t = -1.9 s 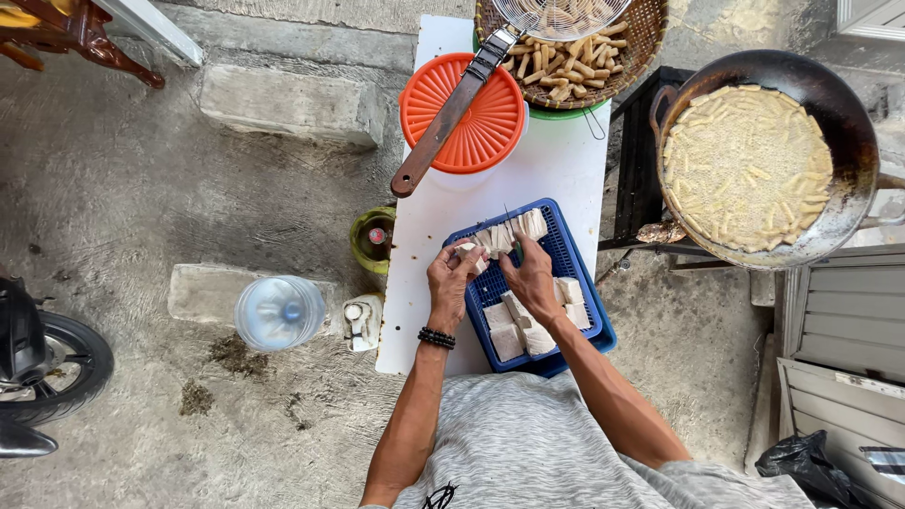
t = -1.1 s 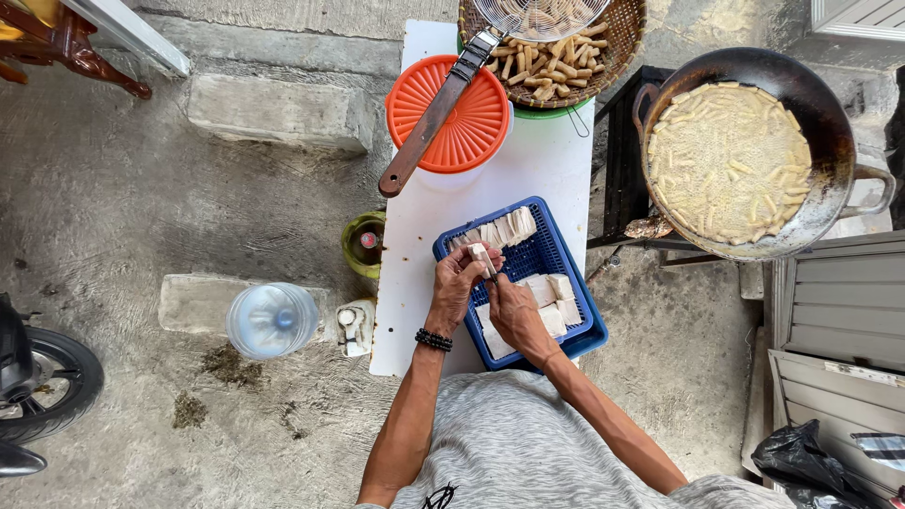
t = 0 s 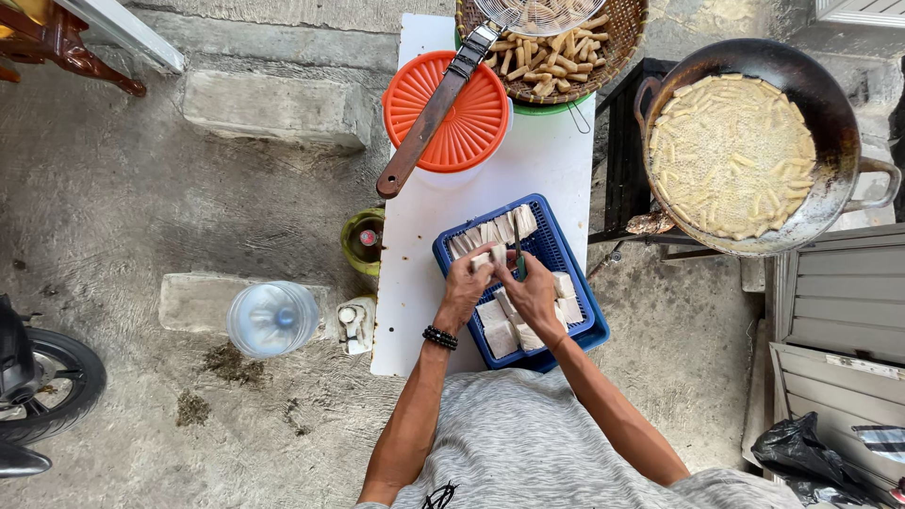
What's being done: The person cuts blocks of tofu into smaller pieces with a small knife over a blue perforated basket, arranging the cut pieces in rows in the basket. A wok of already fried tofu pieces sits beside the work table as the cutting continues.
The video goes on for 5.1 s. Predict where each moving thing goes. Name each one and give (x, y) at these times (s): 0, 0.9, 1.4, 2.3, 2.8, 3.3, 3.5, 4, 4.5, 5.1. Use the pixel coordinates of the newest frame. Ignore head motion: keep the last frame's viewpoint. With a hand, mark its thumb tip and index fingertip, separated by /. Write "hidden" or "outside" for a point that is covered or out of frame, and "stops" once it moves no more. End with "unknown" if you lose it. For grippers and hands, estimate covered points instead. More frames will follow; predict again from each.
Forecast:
small green-handled knife: (518, 252) (495, 278) (488, 266) (500, 262) (475, 239) (619, 282) (643, 306) (617, 323) (614, 320) (557, 294)
white tofu block: (484, 260) (472, 255) (475, 253) (482, 266) (466, 247) hidden hidden hidden hidden hidden
white tofu block: hidden hidden hidden hidden hidden (538, 291) (538, 291) (538, 291) (531, 286) (503, 263)
left hand: (490, 264)/(497, 245) (472, 254)/(469, 241) (476, 254)/(478, 239) (477, 259)/(485, 251) (437, 252)/(431, 238) (534, 274)/(525, 258) (559, 286)/(555, 270) (548, 288)/(550, 283) (552, 294)/(551, 282) (499, 261)/(514, 247)
right hand: (497, 263)/(506, 256) (493, 282)/(496, 287) (489, 281)/(487, 293) (477, 280)/(497, 258) (457, 256)/(474, 226) (595, 283)/(603, 275) (619, 305)/(626, 298) (597, 324)/(602, 318) (596, 320)/(600, 314) (540, 291)/(544, 281)

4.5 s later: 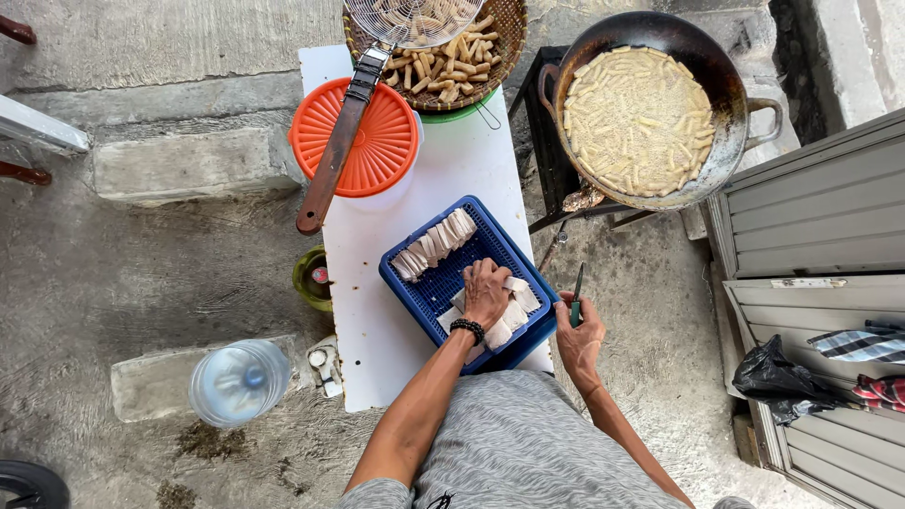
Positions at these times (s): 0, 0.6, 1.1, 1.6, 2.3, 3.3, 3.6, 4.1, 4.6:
small green-handled knife: (577, 297) (516, 287) (470, 288) (467, 284) (458, 281) (450, 277) (440, 289) (435, 280) (435, 279)
white tofu block: (492, 284) (456, 270) (445, 270) (449, 273) (433, 276) (408, 278) (416, 275) (411, 278) (406, 279)
left hand: (514, 287)/(510, 276) (452, 268)/(464, 252) (447, 267)/(452, 249) (453, 269)/(456, 250) (445, 275)/(442, 261) (410, 273)/(411, 258) (417, 274)/(421, 255) stops
right hand: (560, 302)/(563, 295) (498, 288)/(500, 277) (470, 298)/(470, 294) (469, 292)/(472, 296) (461, 296)/(462, 305) (443, 284)/(443, 277) (441, 297)/(446, 300) (442, 293)/(442, 309) (441, 291)/(448, 301)

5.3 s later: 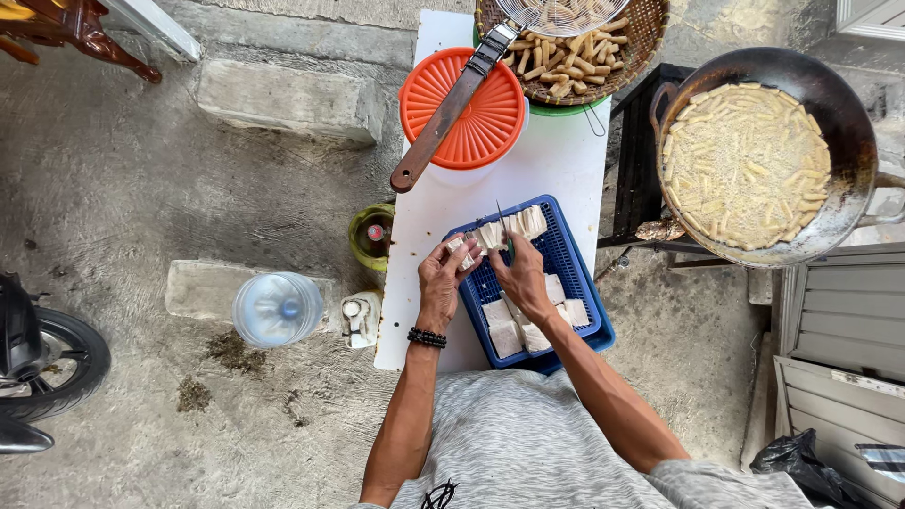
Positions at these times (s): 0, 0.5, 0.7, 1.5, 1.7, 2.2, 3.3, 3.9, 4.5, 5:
small green-handled knife: (505, 232) (485, 269) (484, 268) (488, 267) (487, 263) (517, 243) (491, 268) (500, 267) (522, 250) (528, 228)
white tofu block: (462, 250) (468, 251) (471, 249) (466, 254) (467, 256) (483, 258) (480, 251) (471, 253) (485, 255) (484, 251)
left hand: (462, 249)/(462, 236) (470, 250)/(475, 234) (473, 251)/(479, 235) (476, 255)/(475, 239) (476, 256)/(476, 241) (493, 263)/(490, 242) (482, 254)/(487, 234) (477, 252)/(475, 238) (490, 256)/(496, 238) (494, 253)/(483, 240)
right hand: (490, 245)/(502, 235) (485, 279)/(489, 283) (486, 281)/(491, 284) (489, 280)/(493, 287) (490, 279)/(483, 292) (496, 253)/(501, 256) (492, 284)/(498, 290) (496, 277)/(489, 288) (502, 258)/(510, 256) (507, 243)/(524, 231)

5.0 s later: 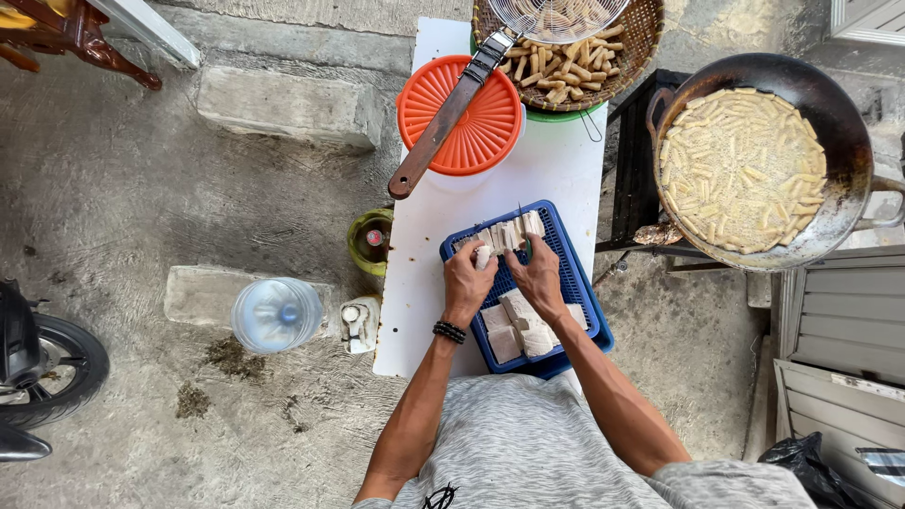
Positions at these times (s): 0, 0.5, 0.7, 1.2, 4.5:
small green-handled knife: (526, 233) (502, 276) (491, 271) (532, 259) (509, 247)
white tofu block: (482, 256) (492, 256) (486, 254) (513, 253) hidden
right hand: (505, 248)/(523, 236) (500, 286)/(503, 290) (490, 283)/(489, 292) (513, 257)/(521, 255) (595, 483)/(589, 489)

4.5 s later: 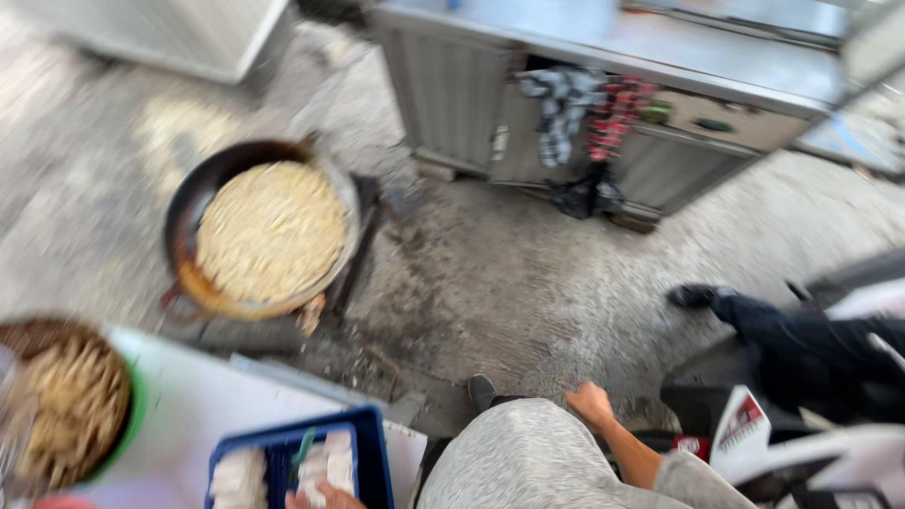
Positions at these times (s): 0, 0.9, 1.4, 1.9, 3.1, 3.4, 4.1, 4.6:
small green-handled knife: (303, 450) (334, 432) (324, 406) (389, 380) (398, 391) (321, 417) (332, 468) (330, 460)
white tofu block: hidden (319, 491) (319, 491) (319, 491) (305, 480) outside outside outside
left hand: (314, 477)/(292, 481) outside (341, 437)/(330, 432) (359, 433)/(357, 419) (341, 438)/(326, 433) (300, 496)/(294, 474) (291, 497)/(277, 479) (289, 500)/(277, 481)
right hand: (563, 391)/(571, 395) (346, 422)/(326, 426) (353, 398)/(335, 398) (408, 398)/(394, 386) (393, 402)/(379, 397) (329, 448)/(346, 451) (324, 494)/(323, 484) (328, 486)/(337, 474)

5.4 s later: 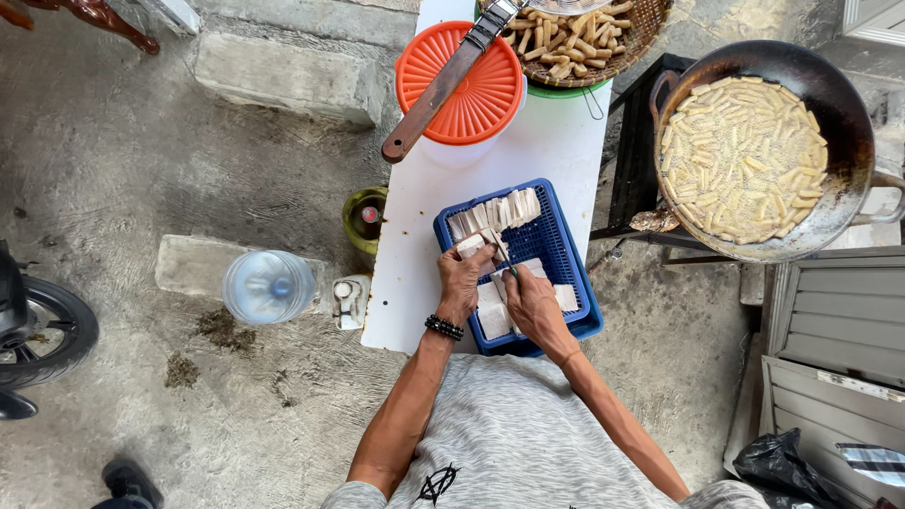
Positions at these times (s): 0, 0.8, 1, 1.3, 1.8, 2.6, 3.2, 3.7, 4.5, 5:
small green-handled knife: (506, 260) (512, 231) (511, 219) (512, 214) (493, 220) (482, 253) (485, 252) (497, 252) (487, 215) (482, 261)
white tofu block: (472, 247) (481, 248) (483, 240) (450, 245) (440, 248) (465, 243) (453, 240) (454, 242) (446, 245) (462, 241)
left hand: (492, 246)/(487, 235) (496, 249)/(492, 236) (497, 241)/(488, 226) (464, 240)/(456, 237) (443, 240)/(441, 227) (472, 242)/(477, 222) (471, 240)/(467, 226) (474, 244)/(474, 232) (448, 235)/(448, 227) (466, 243)/(469, 223)
right hand: (508, 275)/(511, 280) (505, 245)/(508, 239) (495, 241)/(499, 237) (488, 235)/(495, 229) (477, 238)/(490, 222) (482, 268)/(489, 273) (486, 267)/(491, 277) (492, 259)/(494, 268) (472, 229)/(487, 209) (482, 274)/(484, 273)

